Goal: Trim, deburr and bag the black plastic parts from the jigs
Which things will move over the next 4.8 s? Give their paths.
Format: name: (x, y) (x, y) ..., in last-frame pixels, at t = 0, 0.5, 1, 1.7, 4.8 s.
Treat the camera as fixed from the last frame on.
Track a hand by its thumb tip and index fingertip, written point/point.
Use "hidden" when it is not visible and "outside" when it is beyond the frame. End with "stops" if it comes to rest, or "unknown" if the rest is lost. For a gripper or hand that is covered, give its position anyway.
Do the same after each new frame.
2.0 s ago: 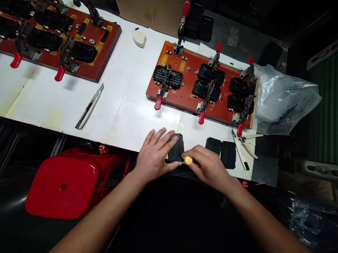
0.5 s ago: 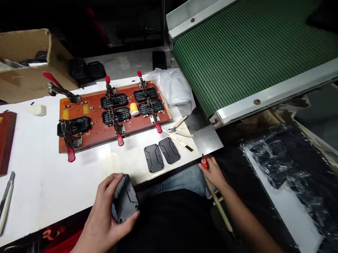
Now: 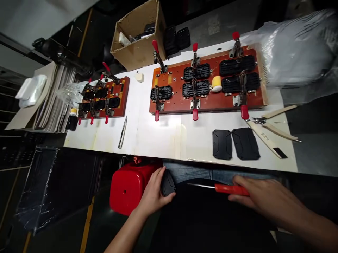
black plastic cover plate: (168, 183) (153, 161) (160, 137) stops
black plastic cover plate: (222, 144) (222, 144) (226, 145) (170, 190) (188, 137)
red air blow gun: (230, 189) (227, 195) (223, 194) (244, 184) (310, 186)
left hand: (172, 191)/(166, 167) (158, 171)/(151, 147) (232, 173)/(233, 129) (171, 208)/(177, 174) unknown
right hand: (232, 200)/(240, 193) (226, 200)/(235, 198) (222, 203)/(233, 195) (237, 191)/(254, 191) (278, 50)/(287, 46)

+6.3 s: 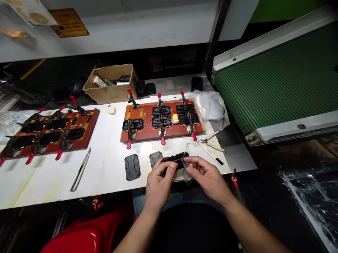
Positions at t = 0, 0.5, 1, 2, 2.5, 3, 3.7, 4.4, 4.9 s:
black plastic cover plate: (175, 162) (174, 155) (172, 158) (180, 156) (174, 155) (172, 154) (141, 166) (169, 160) (169, 157)
small clear plastic bag: (182, 167) (179, 160) (181, 158) (182, 169) (180, 169) (178, 167) (174, 159) (176, 170) (175, 166)
left hand: (176, 164)/(178, 166) (172, 155)/(172, 160) (175, 162)/(173, 160) (182, 165)/(183, 162) (173, 162)/(176, 163) (170, 160)/(173, 162) (158, 176)/(153, 162) (170, 168)/(172, 169) (170, 166)/(172, 165)
right hand: (187, 169)/(183, 161) (185, 171)/(182, 169) (187, 164)/(187, 165) (186, 172)/(184, 166) (181, 174)/(182, 164) (187, 167)/(186, 164) (190, 161)/(188, 165) (185, 165)/(184, 167) (179, 165)/(180, 163)

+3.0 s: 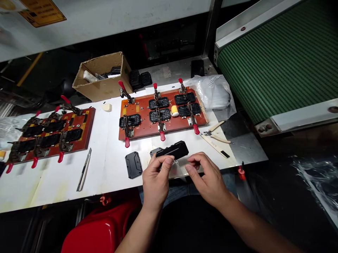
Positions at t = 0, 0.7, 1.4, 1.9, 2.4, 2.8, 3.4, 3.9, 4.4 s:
black plastic cover plate: (173, 152) (136, 170) (169, 159) (168, 155) (168, 156) (151, 159) (161, 159) stops
small clear plastic bag: (180, 166) (175, 157) (177, 168) (176, 164) (178, 161) (176, 158) (173, 167) (174, 167) (175, 162)
left hand: (171, 159)/(173, 160) (157, 178)/(147, 167) (171, 167)/(173, 168) (170, 165)/(172, 165) (174, 168)/(171, 161) (165, 171)/(158, 161) (169, 168)/(166, 168) (169, 169)/(169, 168) (166, 166)/(167, 170)
right hand: (189, 165)/(188, 161) (192, 158)/(191, 162) (186, 163)/(186, 165) (180, 163)/(181, 160) (183, 161)/(183, 166) (186, 157)/(186, 164) (174, 175)/(175, 180) (174, 176)/(173, 181) (182, 158)/(186, 157)

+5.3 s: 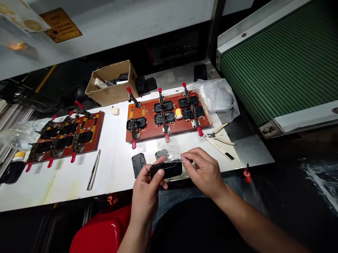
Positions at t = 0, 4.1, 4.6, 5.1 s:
small clear plastic bag: hidden hidden (208, 98) (204, 123)

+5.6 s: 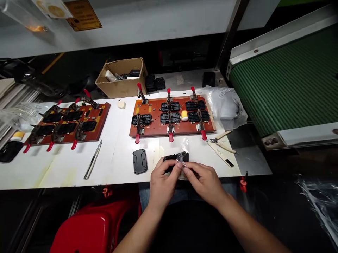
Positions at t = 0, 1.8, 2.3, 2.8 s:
black plastic cover plate: (176, 161) hidden (161, 164) (175, 173)
small clear plastic bag: (182, 156) hidden (170, 158) (177, 158)

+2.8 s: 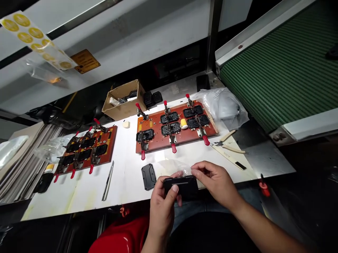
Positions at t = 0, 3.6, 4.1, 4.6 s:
small clear plastic bag: hidden hidden (221, 112) (211, 128)
right hand: (193, 170)/(191, 172) (220, 124)/(220, 119) (226, 117)/(225, 118) (213, 133)/(216, 138)

